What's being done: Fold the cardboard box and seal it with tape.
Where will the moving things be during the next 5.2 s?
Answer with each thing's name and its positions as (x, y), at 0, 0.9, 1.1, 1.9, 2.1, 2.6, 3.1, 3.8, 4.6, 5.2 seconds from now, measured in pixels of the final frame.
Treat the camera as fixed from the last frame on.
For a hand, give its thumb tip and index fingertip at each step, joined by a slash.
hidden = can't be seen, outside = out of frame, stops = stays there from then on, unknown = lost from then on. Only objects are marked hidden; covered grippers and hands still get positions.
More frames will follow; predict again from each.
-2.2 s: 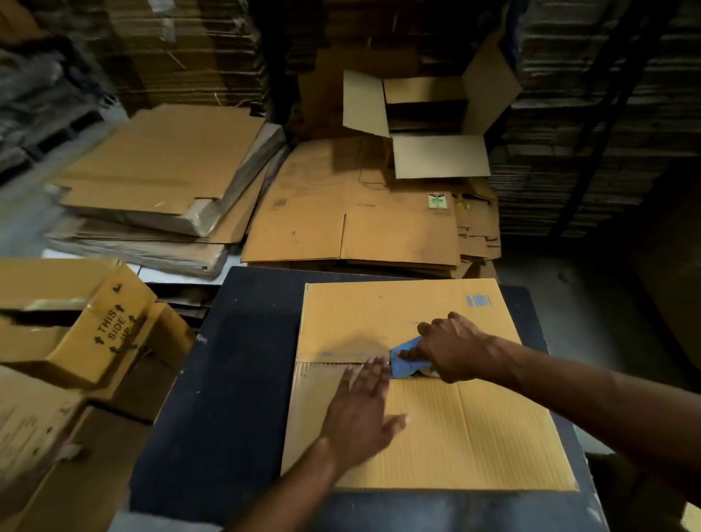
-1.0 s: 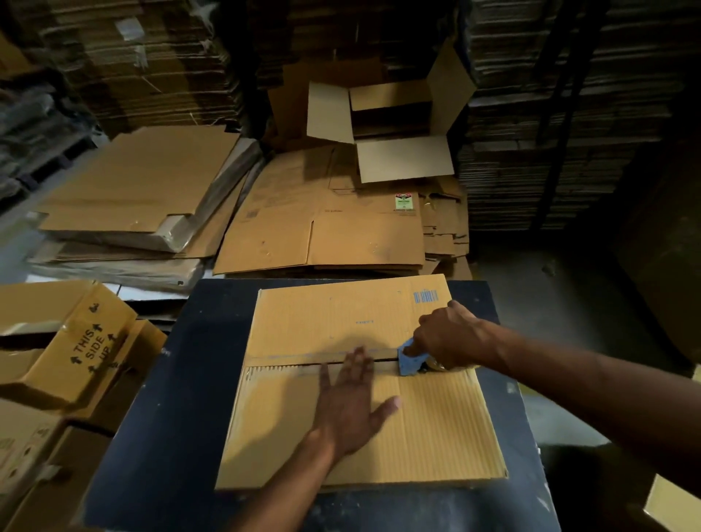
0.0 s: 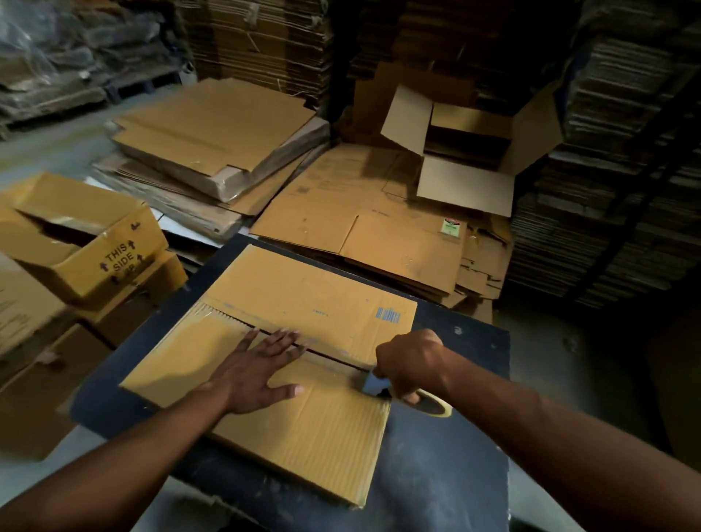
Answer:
closed brown cardboard box with blue barcode: (287, 356) (287, 355) (291, 357) (288, 356) (297, 353) (326, 357) (337, 360) (340, 364) (336, 366) (317, 339)
blue tape dispenser with clear tape roll: (405, 392) (410, 394) (411, 394) (477, 403) (476, 414) (428, 413) (466, 465) (475, 453) stops
left hand: (301, 386)/(306, 342) (325, 391)/(282, 340) (346, 383)/(306, 332) (388, 432)/(365, 356) (393, 430)/(368, 354) (384, 437)/(401, 390) (384, 435)/(403, 371) (387, 427)/(395, 373) (386, 429)/(395, 374) (420, 376)/(421, 334)
right hand: (412, 390)/(389, 372) (411, 396)/(390, 364) (409, 394)/(383, 364) (479, 414)/(440, 372) (477, 421)/(441, 381) (436, 412)/(434, 399) (471, 451)/(452, 432) (439, 389)/(455, 375) (441, 386)/(421, 386) (444, 388)/(454, 370)

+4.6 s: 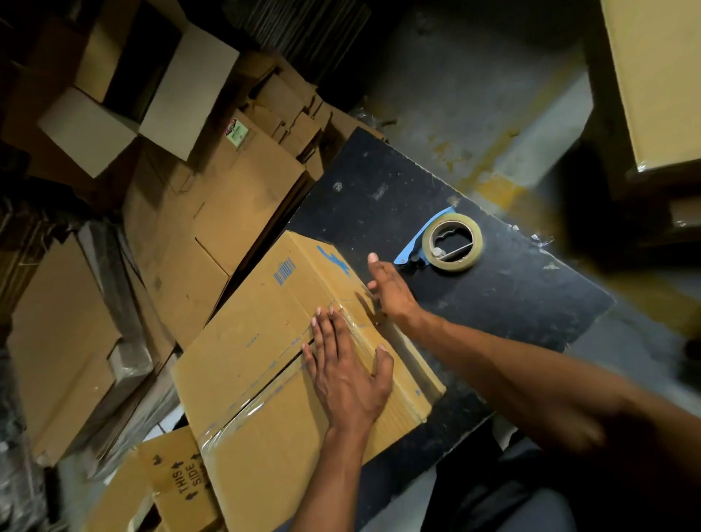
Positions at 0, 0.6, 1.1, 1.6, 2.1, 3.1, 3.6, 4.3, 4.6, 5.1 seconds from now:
closed brown cardboard box with blue barcode: (298, 378) (274, 383) (243, 413) (233, 439) (242, 409) (262, 342) (272, 360) (267, 348) stops
blue tape dispenser with clear tape roll: (445, 241) (445, 241) (445, 241) (445, 241) (445, 241) (445, 241) (445, 241) (448, 261) (487, 317) (376, 457)
left hand: (377, 347)/(330, 312) (328, 303)/(290, 276) outside/(174, 494) (180, 506)/(220, 449) (204, 447)/(184, 427) (292, 400)/(264, 377) (360, 384)/(311, 360) (344, 368)/(299, 348) (383, 410)/(368, 390) (290, 484)/(347, 462)
right hand: (365, 259)/(365, 271) (355, 272)/(340, 253) (178, 473)/(180, 435) (205, 454)/(191, 417) (197, 451)/(188, 420) (297, 316)/(302, 241) (350, 319)/(370, 283) (441, 255)/(432, 243) (482, 306)/(470, 288) (409, 461)/(370, 424)

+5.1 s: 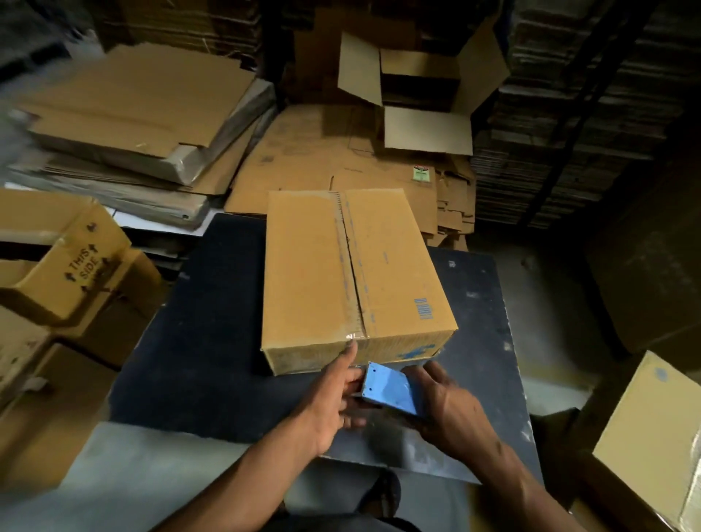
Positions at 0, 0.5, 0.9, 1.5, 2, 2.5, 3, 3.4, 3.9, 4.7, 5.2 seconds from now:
blue tape dispenser with clear tape roll: (396, 393) (285, 360) (351, 332) (351, 332) (341, 335) (337, 335) (337, 336) (337, 337) (338, 338) (417, 326) (413, 326)
left hand: (355, 343)/(378, 375) (246, 363)/(254, 353) (228, 338)/(230, 340) (241, 344)/(242, 343) (259, 348)/(261, 350) (261, 346)/(260, 370) (257, 379)/(252, 342) (272, 377)/(251, 326) (307, 391)/(303, 341) (311, 383)/(308, 335) (404, 379)/(383, 325)
right hand: (401, 419)/(401, 376) (283, 387)/(277, 337) (357, 353)/(344, 314) (358, 345)/(345, 316) (355, 339)/(334, 315) (353, 340)/(333, 318) (350, 345)/(332, 317) (351, 341)/(334, 316) (358, 330)/(344, 315) (438, 316)/(407, 291) (432, 331)/(407, 298)

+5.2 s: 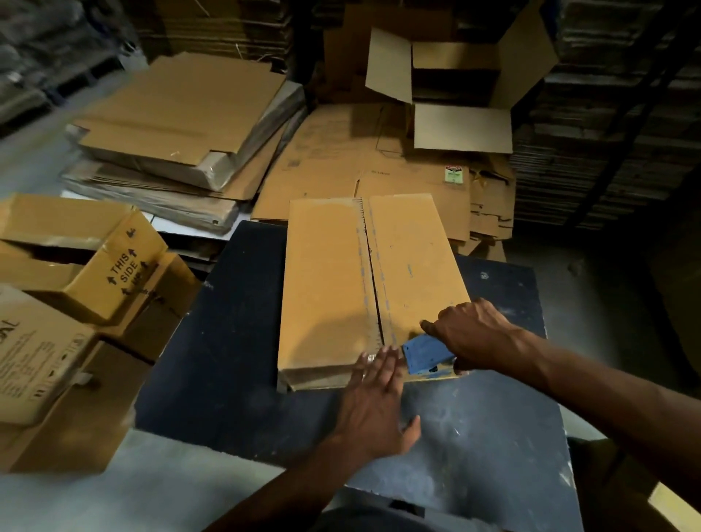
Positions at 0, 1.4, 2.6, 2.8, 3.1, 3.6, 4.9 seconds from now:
closed brown cardboard box with blue barcode: (372, 287) (356, 284) (391, 293) (399, 287) (410, 292) (415, 294) (366, 272)
blue tape dispenser with clear tape roll: (432, 353) (449, 370) (468, 388) (457, 386) (512, 430) (516, 415) (524, 410)
left hand: (419, 413)/(399, 350) (412, 397)/(400, 346) (454, 400)/(447, 350) (452, 402)/(441, 357) (451, 404)/(439, 362) (476, 333)/(461, 310) (434, 295)/(436, 280)
right hand: (453, 360)/(427, 321) (473, 370)/(430, 346) (496, 390)/(480, 375) (486, 386)/(470, 367) (521, 420)/(508, 405) (526, 404)/(503, 400) (432, 329)/(442, 317)

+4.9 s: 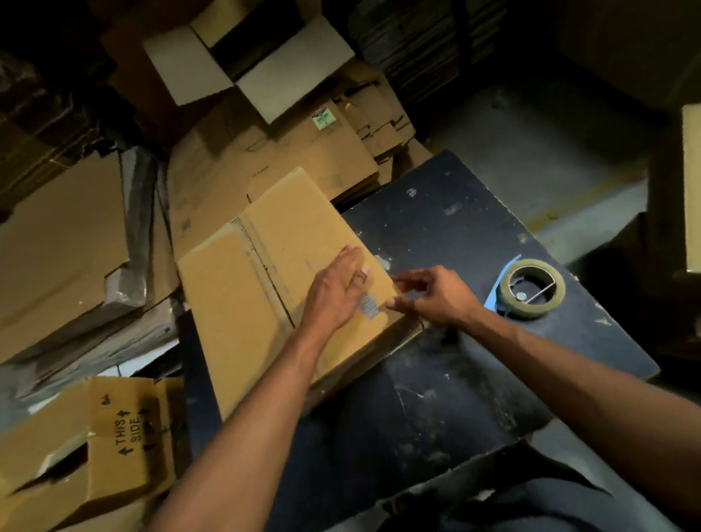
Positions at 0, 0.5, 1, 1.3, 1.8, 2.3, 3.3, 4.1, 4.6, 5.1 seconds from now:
closed brown cardboard box with blue barcode: (294, 294) (256, 299) (287, 295) (289, 296) (286, 292) (287, 292) (277, 304) (249, 328) (262, 318) (269, 311)
left hand: (366, 267)/(360, 248) (268, 410)/(277, 356) (286, 402)/(290, 350) (295, 394)/(293, 351) (293, 387)/(294, 349) (298, 388)/(309, 364) (299, 374)/(293, 327) (233, 383)/(243, 362) (346, 305)/(381, 290) (357, 300)/(371, 293)
right hand: (385, 303)/(390, 277) (361, 288)/(368, 303) (294, 415)/(319, 383) (297, 394)/(319, 382) (307, 382)/(318, 378) (300, 388)/(319, 381) (328, 398)/(325, 398) (381, 385)/(374, 381) (385, 360)/(376, 314) (371, 383)/(378, 329)

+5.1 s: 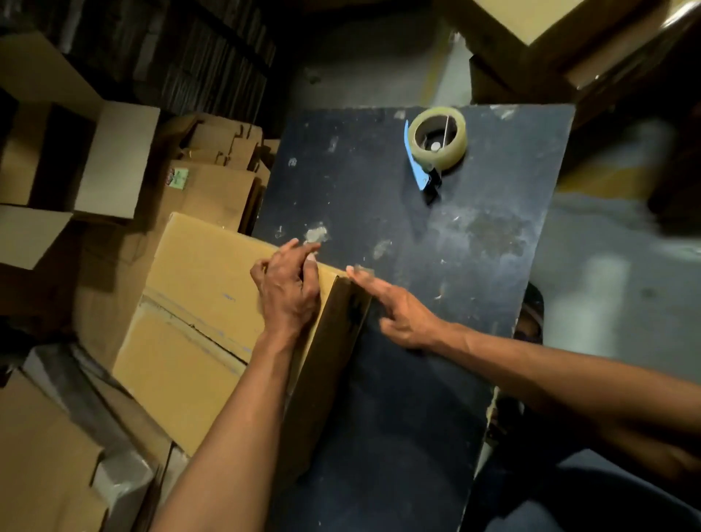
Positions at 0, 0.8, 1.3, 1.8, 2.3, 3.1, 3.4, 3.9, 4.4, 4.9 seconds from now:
closed brown cardboard box with blue barcode: (241, 340) (243, 349) (243, 352) (242, 356) (235, 340) (234, 334) (236, 335) (229, 339) (216, 337) (225, 336)
left hand: (310, 258)/(320, 248) (305, 254)/(319, 248) (306, 254)/(318, 247) (302, 248)/(316, 240) (270, 220)/(276, 207) (270, 292)/(259, 266) (271, 290)/(261, 266) (264, 300)/(256, 277) (222, 452)/(210, 428) (255, 479)/(224, 428)
right hand: (387, 319)/(352, 271) (359, 277)/(354, 281) (342, 282)/(338, 265) (355, 275)/(341, 261) (312, 231)/(308, 227) (325, 261)/(305, 212) (295, 264)/(280, 232) (290, 291)/(271, 258) (312, 311)/(285, 261) (295, 351)/(266, 310)

